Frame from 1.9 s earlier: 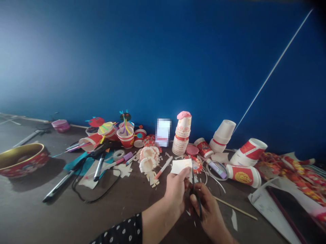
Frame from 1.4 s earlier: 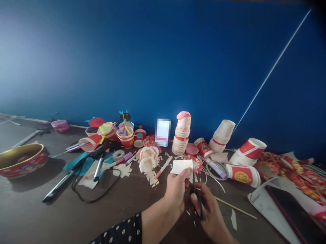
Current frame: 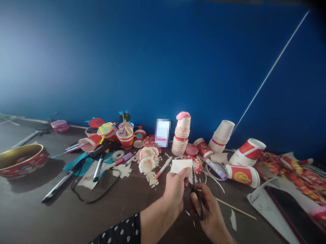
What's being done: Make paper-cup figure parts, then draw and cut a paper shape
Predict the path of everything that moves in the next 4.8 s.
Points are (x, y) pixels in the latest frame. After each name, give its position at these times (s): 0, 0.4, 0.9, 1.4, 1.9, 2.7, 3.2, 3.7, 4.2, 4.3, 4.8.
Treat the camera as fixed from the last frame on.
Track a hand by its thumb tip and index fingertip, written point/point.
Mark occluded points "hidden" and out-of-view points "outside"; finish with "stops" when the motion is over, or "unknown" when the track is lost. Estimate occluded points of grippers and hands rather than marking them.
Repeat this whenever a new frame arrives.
white paper-cup piece: (182, 166) (182, 166) (183, 167) (184, 167) (183, 167) (182, 166) (181, 164) (195, 178) (198, 172) (199, 172) (196, 173)
black-handled scissors: (195, 188) (195, 188) (195, 188) (196, 188) (196, 188) (196, 186) (207, 181) (219, 178) (215, 180) (215, 180) (211, 180)
left hand: (189, 167)/(183, 177) (189, 167)/(183, 178) (189, 167)/(184, 179) (191, 168)/(185, 178) (190, 168)/(184, 180) (188, 169)/(183, 176) (188, 169)/(189, 174) (201, 185)/(203, 184) (199, 179)/(200, 182) (200, 178)/(199, 181) (201, 177)/(199, 180)
right hand: (191, 193)/(190, 192) (191, 193)/(190, 193) (190, 193)/(189, 193) (191, 192)/(191, 193) (191, 192)/(190, 192) (192, 189)/(192, 193) (199, 185)/(202, 179) (211, 180)/(210, 173) (204, 184)/(207, 176) (203, 184)/(206, 177) (200, 186)/(202, 179)

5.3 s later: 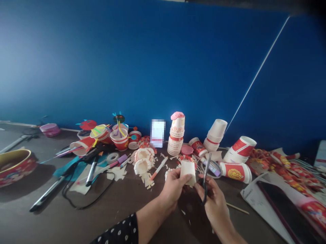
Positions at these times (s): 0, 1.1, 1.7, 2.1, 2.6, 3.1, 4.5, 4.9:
white paper-cup piece: (188, 171) (182, 165) stops
black-handled scissors: (205, 178) (195, 186) (196, 188) stops
left hand: (192, 174)/(192, 175) (184, 166)/(183, 170) (186, 166)/(185, 170) stops
right hand: (195, 184)/(197, 177) (191, 191)/(189, 187) (193, 192)/(190, 189) (193, 191)/(190, 188) (192, 191)/(190, 189) (191, 191)/(189, 189) (193, 189)/(192, 188) (194, 189)/(192, 188)

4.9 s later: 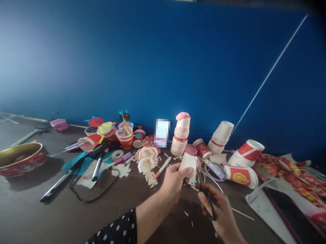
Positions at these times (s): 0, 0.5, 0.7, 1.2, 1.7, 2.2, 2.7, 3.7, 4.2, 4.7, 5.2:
white paper-cup piece: (188, 165) (188, 164) (188, 164) (186, 162) (186, 162) (185, 165) (188, 170) (190, 172) (191, 174) (192, 174) (194, 176)
left hand: (193, 168)/(192, 170) (192, 168)/(190, 170) (191, 168)/(188, 170) (190, 167)/(186, 167) (189, 166)/(185, 166) (188, 161)/(186, 164) (192, 166)/(187, 169) (192, 164)/(187, 167) (194, 168)/(187, 169) (193, 168)/(187, 169) (194, 169)/(189, 172)
right hand: (198, 191)/(196, 189) (198, 192)/(196, 190) (199, 191)/(197, 190) (198, 191)/(196, 190) (197, 191)/(196, 191) (196, 193)/(196, 193) (198, 193)/(197, 193) (198, 193)/(198, 193) (205, 195)/(199, 193) (203, 193)/(199, 193) (200, 194)/(199, 194)

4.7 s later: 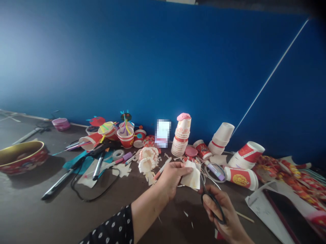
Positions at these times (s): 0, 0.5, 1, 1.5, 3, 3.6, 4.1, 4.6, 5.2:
white paper-cup piece: (192, 175) (194, 176) (197, 177) (201, 179) (191, 170) (181, 156) (184, 160) stops
black-handled scissors: (205, 192) (205, 193) (206, 194) (207, 197) (212, 186) (198, 192) stops
left hand: (194, 169)/(188, 170) (194, 170)/(190, 172) (195, 171)/(189, 175) (197, 173)/(193, 176) (197, 176)/(195, 177) (187, 162)/(183, 164) (189, 167)/(188, 164) (191, 169)/(190, 164) (191, 165)/(189, 163)
right hand: (203, 194)/(199, 194) (200, 195)/(199, 195) (199, 197)/(201, 200) (198, 194)/(197, 196) (205, 187)/(205, 183) (193, 199)/(193, 195) stops

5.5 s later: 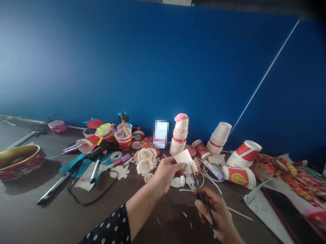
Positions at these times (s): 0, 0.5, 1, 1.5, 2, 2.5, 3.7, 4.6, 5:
left hand: (187, 163)/(184, 165) (190, 165)/(185, 168) (191, 166)/(188, 165) (192, 169)/(190, 168) (192, 170)/(191, 168) (192, 170)/(189, 168) (192, 170)/(189, 168) (191, 169)/(188, 167) (190, 169)/(187, 166)
right hand: (195, 199)/(194, 197) (197, 198)/(196, 197) (200, 197)/(197, 196) (201, 196)/(199, 195) (199, 196)/(198, 194) (202, 200)/(198, 196) (198, 196)/(196, 194) stops

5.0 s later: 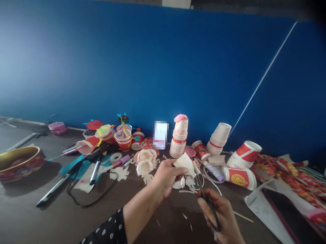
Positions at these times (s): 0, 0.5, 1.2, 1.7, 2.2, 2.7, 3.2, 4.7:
white paper-cup piece: (185, 164) (184, 164) (183, 164) (183, 163) (181, 162) (189, 174) (191, 173) (192, 168)
left hand: (190, 170)/(187, 168) (188, 170)/(186, 167) (186, 170)/(185, 168) (184, 166)/(182, 167) (184, 161)/(181, 165) (193, 174)/(190, 176) (198, 180)/(195, 181) (193, 176)/(186, 176)

